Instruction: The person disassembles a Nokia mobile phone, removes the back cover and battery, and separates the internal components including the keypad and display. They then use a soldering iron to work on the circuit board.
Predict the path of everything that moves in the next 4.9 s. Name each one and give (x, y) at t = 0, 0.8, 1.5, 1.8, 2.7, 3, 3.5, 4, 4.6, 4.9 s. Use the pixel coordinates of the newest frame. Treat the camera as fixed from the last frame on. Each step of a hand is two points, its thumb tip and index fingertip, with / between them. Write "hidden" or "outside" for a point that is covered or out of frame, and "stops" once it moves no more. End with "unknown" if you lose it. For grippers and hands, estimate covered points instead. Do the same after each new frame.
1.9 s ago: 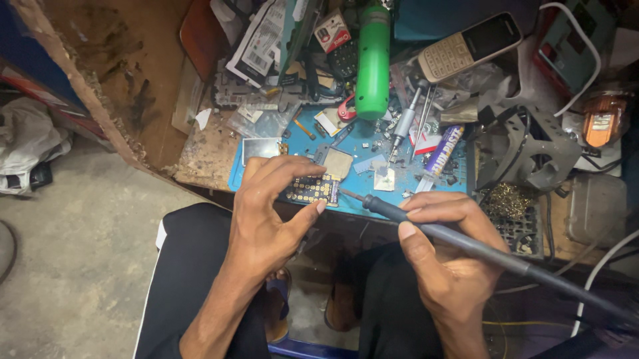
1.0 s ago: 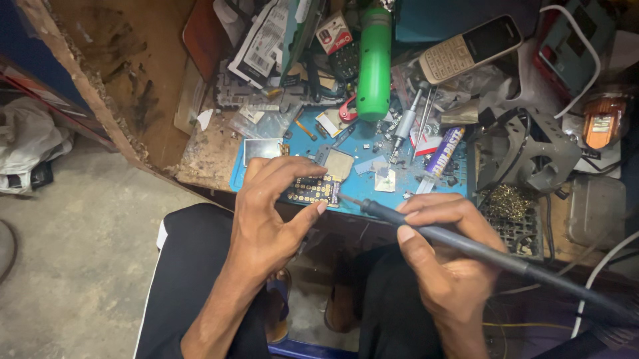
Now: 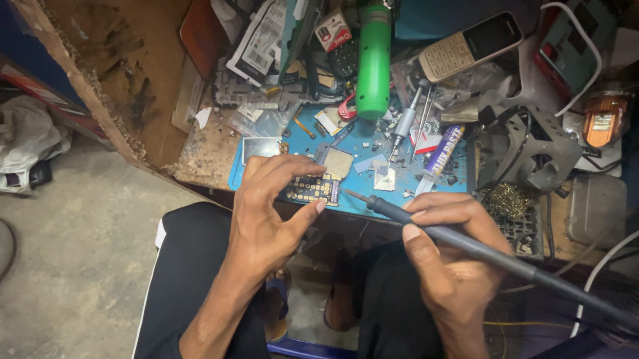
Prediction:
soldering iron: (481, 250) (495, 253) (495, 254) (485, 255) (491, 256) (490, 256) (480, 255) (462, 263) (457, 264) (453, 265)
left hand: (322, 208)/(319, 170) (320, 207)/(318, 170) (320, 206)/(318, 171) (321, 207)/(319, 171) (322, 204)/(311, 168) (303, 210)/(296, 156) (323, 205)/(311, 163) (323, 205)/(315, 166) stops
right hand: (411, 228)/(422, 221) (431, 225)/(443, 225) (427, 222)/(439, 223) (411, 224)/(425, 219) (421, 220)/(431, 219) (422, 219)/(435, 212) (409, 217)/(422, 209) (390, 221)/(403, 213) stops

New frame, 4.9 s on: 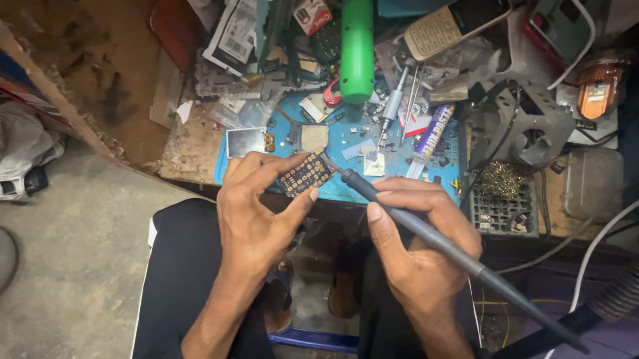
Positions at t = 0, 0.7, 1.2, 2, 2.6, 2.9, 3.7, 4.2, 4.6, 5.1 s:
soldering iron: (444, 246) (449, 248) (450, 247) (453, 247) (453, 248) (456, 248) (458, 249) (461, 249) stops

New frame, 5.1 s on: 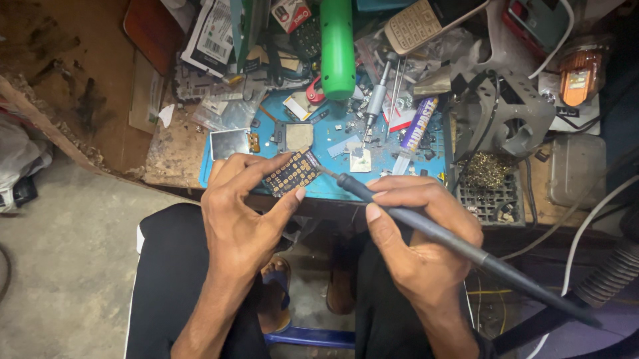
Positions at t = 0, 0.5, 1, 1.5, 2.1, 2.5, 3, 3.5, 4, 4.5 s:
soldering iron: (452, 241) (455, 242) (458, 243) (457, 243) (461, 244) stops

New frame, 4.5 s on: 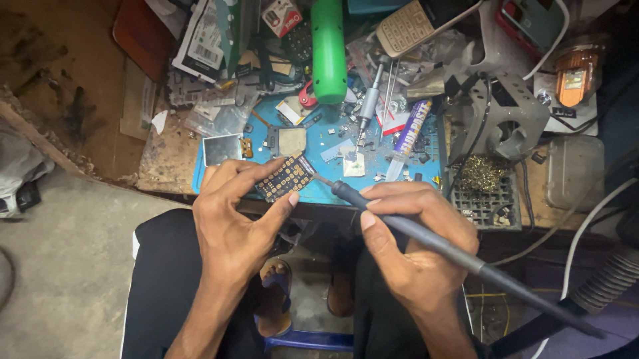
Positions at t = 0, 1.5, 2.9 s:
soldering iron: (449, 251) (437, 250) (435, 248)

